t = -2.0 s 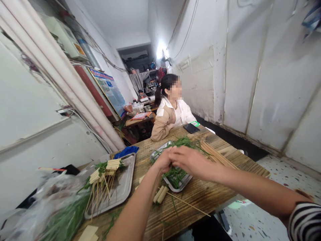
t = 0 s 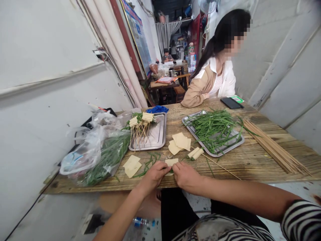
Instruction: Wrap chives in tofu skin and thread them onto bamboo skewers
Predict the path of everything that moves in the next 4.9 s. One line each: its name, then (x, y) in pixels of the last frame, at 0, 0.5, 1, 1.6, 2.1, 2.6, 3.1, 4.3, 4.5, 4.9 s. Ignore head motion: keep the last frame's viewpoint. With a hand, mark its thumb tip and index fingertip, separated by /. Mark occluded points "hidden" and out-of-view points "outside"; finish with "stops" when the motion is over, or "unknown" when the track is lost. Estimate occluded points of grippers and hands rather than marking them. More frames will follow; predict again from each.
left hand: (168, 172)/(175, 170) (168, 178)/(174, 168) (168, 178)/(172, 176) (168, 177)/(171, 174) (171, 174)/(174, 175) (171, 175)/(175, 175) (171, 178)/(172, 174) (169, 175)/(171, 173) (169, 174)/(171, 175) (171, 175)/(172, 176)

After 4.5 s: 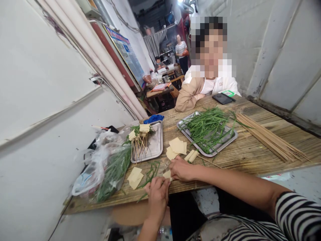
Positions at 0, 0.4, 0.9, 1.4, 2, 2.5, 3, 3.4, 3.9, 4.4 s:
left hand: (168, 181)/(171, 181) (170, 181)/(171, 182) (169, 179)/(171, 183) (169, 182)/(171, 179) (169, 178)/(170, 181) (168, 178)/(171, 174) (168, 175)/(170, 178) (167, 178)/(169, 173) stops
right hand: (173, 178)/(175, 179) (173, 178)/(174, 178) (173, 180)/(176, 179) (172, 177)/(176, 178) (172, 178)/(176, 178) (171, 174)/(175, 174) (171, 175)/(174, 174) (172, 173)/(176, 174) (171, 175)/(174, 175) (172, 170)/(175, 173)

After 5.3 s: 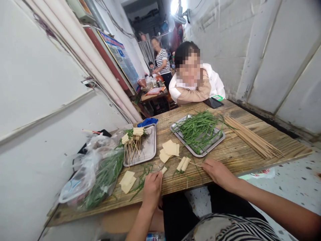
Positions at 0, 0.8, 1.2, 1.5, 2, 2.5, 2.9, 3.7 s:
tofu skin sheet: (163, 171) (163, 171) (163, 171) (163, 171) (163, 171) (162, 172) (165, 169) (179, 159)
bamboo skewer with tofu rolls: (197, 165) (186, 178) (186, 177) (186, 178) (182, 176) (178, 174) (182, 172) (189, 161)
left hand: (162, 176)/(164, 172) (162, 176)/(164, 172) (162, 176)/(164, 172) (161, 176)/(164, 172) (160, 177)/(164, 172) (158, 178)/(164, 171) (163, 177)/(169, 170) (173, 169)/(175, 162)
right hand: (205, 169)/(204, 172) (196, 181)/(194, 183) (196, 180)/(194, 183) (195, 181)/(193, 184) (190, 180)/(190, 184) (186, 176)/(187, 181) (190, 174)/(190, 177) (183, 154)/(185, 156)

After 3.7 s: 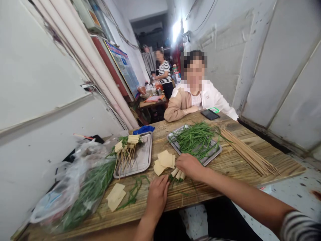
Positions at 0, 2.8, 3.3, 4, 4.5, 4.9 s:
bamboo skewer with tofu rolls: (185, 175) (203, 177) stops
right hand: (178, 167)/(181, 169) (190, 134)/(188, 133) (191, 131)/(192, 132) (189, 132)/(190, 133) (203, 140)/(203, 138) unknown

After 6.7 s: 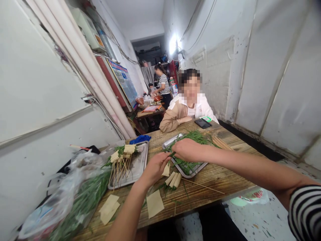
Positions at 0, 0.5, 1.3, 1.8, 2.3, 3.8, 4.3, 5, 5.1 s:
small bunch of chives: (172, 155) (160, 165) (139, 185) (140, 181) (142, 186) (141, 189) (141, 190) (146, 200) (148, 203)
left hand: (171, 158)/(175, 155) (158, 161)/(164, 155) (141, 176)/(149, 175) (153, 184)/(141, 161) (146, 186)/(149, 191) (132, 184)/(138, 188) (140, 182)/(140, 187) (149, 204)/(153, 208) (149, 204)/(153, 207)
right hand: (176, 154)/(177, 154) (157, 158)/(158, 159) (142, 171)/(142, 171) (143, 173)/(142, 173) (145, 182)/(147, 183) (149, 195)/(150, 202) (146, 196)/(142, 189) (154, 204)/(152, 203) (155, 203)/(154, 204)

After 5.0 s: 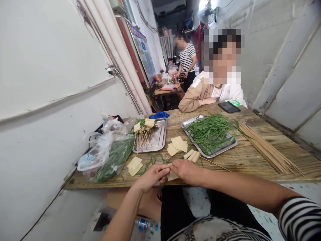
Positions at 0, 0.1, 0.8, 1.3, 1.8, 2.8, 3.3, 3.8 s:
tofu skin sheet: (172, 175) (172, 175) (171, 167) stops
small bunch of chives: (168, 167) (169, 170) (173, 172) (173, 173) hidden hidden hidden hidden
left hand: (172, 171)/(174, 175) (171, 171)/(174, 174) (169, 175)/(174, 172) (171, 180)/(175, 173) (170, 173)/(172, 173) (167, 178)/(172, 174) (171, 176)/(174, 174) (170, 175)/(173, 174)
right hand: (175, 172)/(172, 170) (175, 171)/(173, 172) (178, 175)/(178, 174) (178, 178)/(179, 178) (176, 174)/(179, 175) (175, 170)/(176, 173) (174, 172)/(175, 173) (173, 175)/(176, 176)

